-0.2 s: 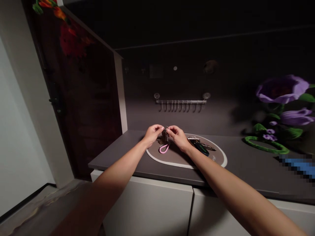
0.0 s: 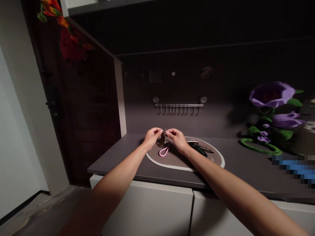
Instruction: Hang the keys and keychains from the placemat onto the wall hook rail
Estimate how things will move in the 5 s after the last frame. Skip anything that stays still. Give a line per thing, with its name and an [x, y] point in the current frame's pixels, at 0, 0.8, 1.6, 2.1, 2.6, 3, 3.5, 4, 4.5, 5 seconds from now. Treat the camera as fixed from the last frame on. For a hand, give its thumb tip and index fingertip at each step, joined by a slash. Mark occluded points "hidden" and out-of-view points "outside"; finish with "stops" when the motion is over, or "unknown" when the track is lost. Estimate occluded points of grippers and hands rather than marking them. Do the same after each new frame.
keychain with brown fob: [162, 138] hidden [159, 121] stops
keychain with pink loop: [164, 151] [164, 151] [164, 151] [164, 151] [164, 151] [164, 151] [163, 149] [169, 144] [167, 139] [161, 142]
left hand: [163, 130]/[163, 131] [153, 128]/[155, 130] [154, 130]/[156, 132] [158, 133]/[160, 134] [163, 141]/[164, 142] [163, 142]/[164, 143] [164, 140]/[165, 142] [166, 136]/[167, 134] stops

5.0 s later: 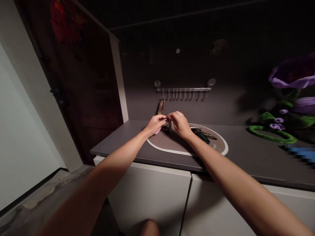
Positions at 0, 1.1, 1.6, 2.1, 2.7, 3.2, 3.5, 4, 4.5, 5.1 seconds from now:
keychain with pink loop: [162, 128] [165, 127] [165, 114] [166, 104] [165, 107] stops
left hand: [167, 122]/[169, 120] [166, 117]/[167, 117] [160, 117]/[162, 119] [159, 118]/[161, 120] [159, 119]/[161, 121] [160, 119]/[162, 121] [160, 119]/[162, 121] [166, 127]/[168, 128] [170, 131]/[171, 132] [166, 123]/[167, 125]
right hand: [170, 117]/[167, 119] [168, 117]/[169, 118] [171, 104]/[172, 106] [171, 97]/[171, 98] [170, 100]/[169, 100] [170, 103]/[171, 101] [171, 108]/[173, 105] [174, 130]/[172, 128] [176, 131]/[171, 132] [172, 128]/[170, 128]

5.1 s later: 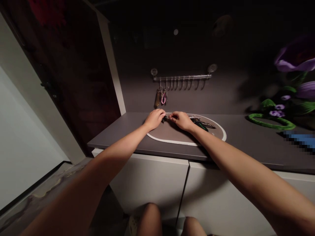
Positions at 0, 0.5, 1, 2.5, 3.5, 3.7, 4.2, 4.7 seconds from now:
black-headed keys on ring: [165, 119] [166, 118] [167, 118] hidden [172, 94] stops
left hand: [165, 114]/[166, 116] [165, 112]/[165, 114] [165, 112]/[166, 114] [161, 112]/[162, 115] [158, 112]/[161, 114] [159, 113]/[160, 114] [163, 120]/[165, 118] [165, 120]/[164, 122]

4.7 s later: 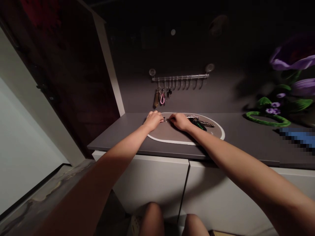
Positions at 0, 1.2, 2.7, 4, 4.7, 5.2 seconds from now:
bunch of silver keys: [164, 120] [165, 117] [162, 118] [175, 94] [175, 92] [174, 94]
left hand: [164, 120]/[163, 122] [164, 113]/[165, 116] [165, 114]/[165, 116] [164, 115]/[164, 117] [163, 115]/[164, 117] [160, 113]/[161, 116]
right hand: [172, 120]/[169, 120] [166, 120]/[166, 116] [166, 115]/[165, 114] [176, 87]/[178, 89] [178, 86]/[177, 85] [176, 88]/[176, 88]

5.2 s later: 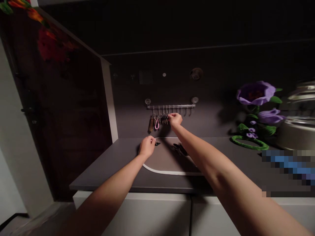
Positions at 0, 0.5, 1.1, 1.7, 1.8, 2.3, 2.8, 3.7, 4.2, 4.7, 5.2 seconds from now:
small dark key set: [157, 144] [157, 144] [157, 144] [158, 144] [158, 144] [163, 143] [164, 141] [172, 131] [172, 118] [170, 119] [170, 120]
left hand: [154, 139]/[155, 142] [152, 141]/[153, 141] [158, 142]/[156, 144] [157, 142]/[157, 143] [158, 141]/[158, 142] [162, 138]/[162, 139] [165, 135]/[164, 136] [163, 135]/[164, 139] [166, 137]/[167, 140] stops
right hand: [168, 115]/[168, 115] [167, 123]/[167, 122] [168, 146]/[165, 145] [167, 147]/[164, 147] [167, 147]/[165, 147] [165, 142]/[164, 139] [166, 136]/[165, 138] [172, 128]/[174, 129] [173, 114]/[173, 116] stops

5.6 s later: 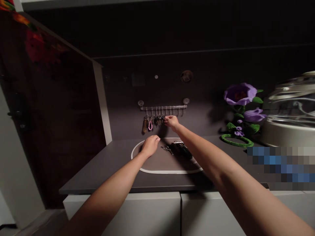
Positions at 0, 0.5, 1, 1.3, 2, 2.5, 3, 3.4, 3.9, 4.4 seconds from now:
slim silver keys on ring: [167, 149] [167, 149] [167, 149] [167, 149] [166, 148] [166, 147] [166, 143] [168, 143] [168, 139] [168, 123]
left hand: [159, 138]/[160, 141] [163, 138]/[164, 138] [166, 144]/[165, 145] [167, 146]/[165, 148] [164, 144]/[164, 146] [166, 141]/[165, 142] [167, 138]/[165, 140] [169, 138]/[166, 139] [166, 135]/[166, 136] [163, 138]/[165, 139]
right hand: [165, 118]/[165, 118] [171, 122]/[171, 123] [173, 142]/[171, 142] [172, 144]/[170, 144] [173, 145]/[170, 145] [171, 144]/[169, 143] [170, 142]/[169, 141] [170, 141]/[170, 141] [169, 135]/[170, 136] [169, 119]/[169, 120]

